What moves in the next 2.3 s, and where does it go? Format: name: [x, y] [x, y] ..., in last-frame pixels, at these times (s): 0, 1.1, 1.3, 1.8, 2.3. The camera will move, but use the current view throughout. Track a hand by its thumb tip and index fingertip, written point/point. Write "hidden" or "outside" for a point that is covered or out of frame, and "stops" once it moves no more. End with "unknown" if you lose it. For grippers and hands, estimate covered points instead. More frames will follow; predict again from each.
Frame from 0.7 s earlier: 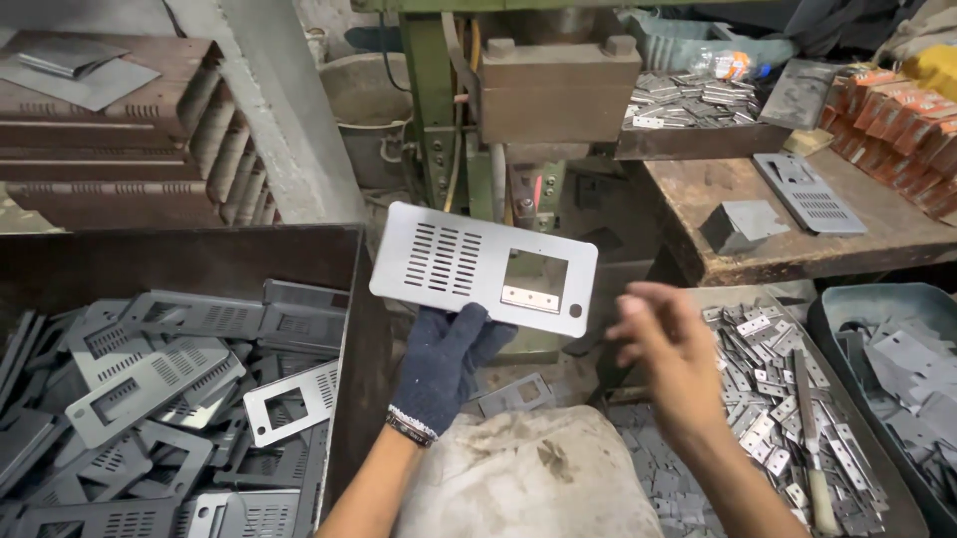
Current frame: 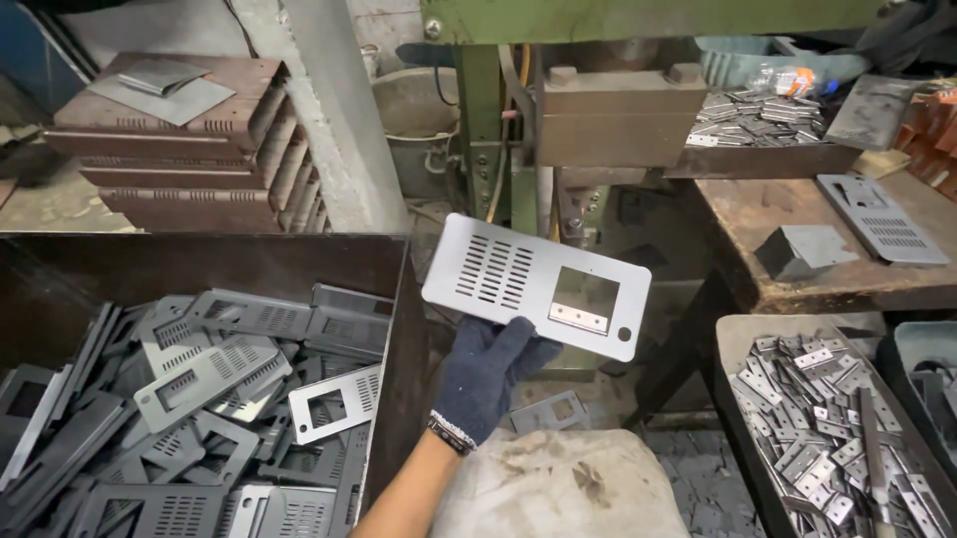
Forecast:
gray slotted metal panel with hinge: [537, 287] [548, 277] [548, 272] [544, 269] [539, 261]
left hand: [520, 321]/[518, 296] [529, 313]/[536, 288] [526, 309]/[536, 288] [526, 307]/[535, 287] [524, 297]/[531, 290]

